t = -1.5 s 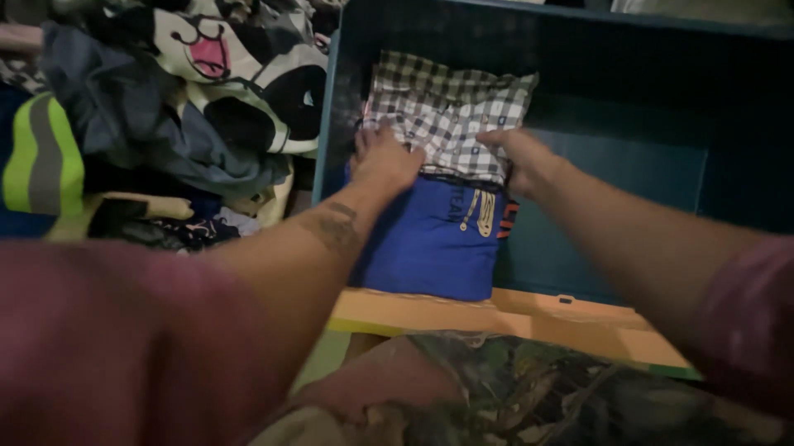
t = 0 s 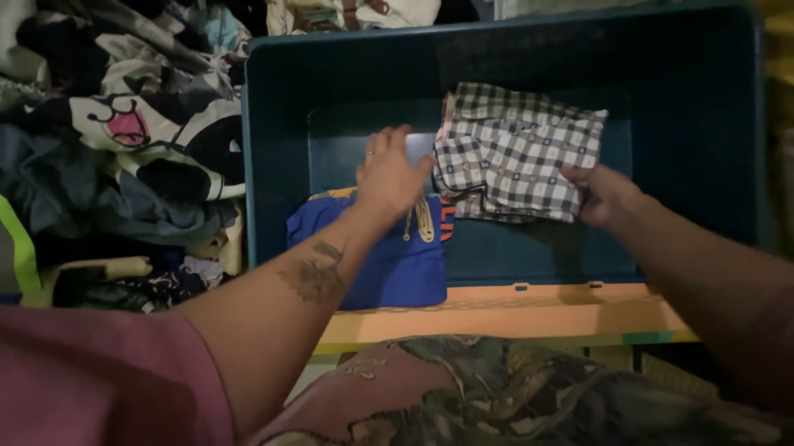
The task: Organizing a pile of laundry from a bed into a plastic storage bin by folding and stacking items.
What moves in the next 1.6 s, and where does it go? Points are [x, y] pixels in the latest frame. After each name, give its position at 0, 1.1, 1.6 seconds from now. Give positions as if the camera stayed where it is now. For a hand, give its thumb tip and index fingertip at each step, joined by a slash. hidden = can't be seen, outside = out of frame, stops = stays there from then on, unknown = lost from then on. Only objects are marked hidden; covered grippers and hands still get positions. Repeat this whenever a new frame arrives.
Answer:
folded checkered garment: [519, 155] [461, 184] [430, 185]
left hand: [433, 162]/[407, 126] [462, 254]/[433, 221] [438, 217]/[419, 205]
right hand: [562, 169]/[566, 165] [504, 225]/[500, 194] [469, 188]/[465, 175]

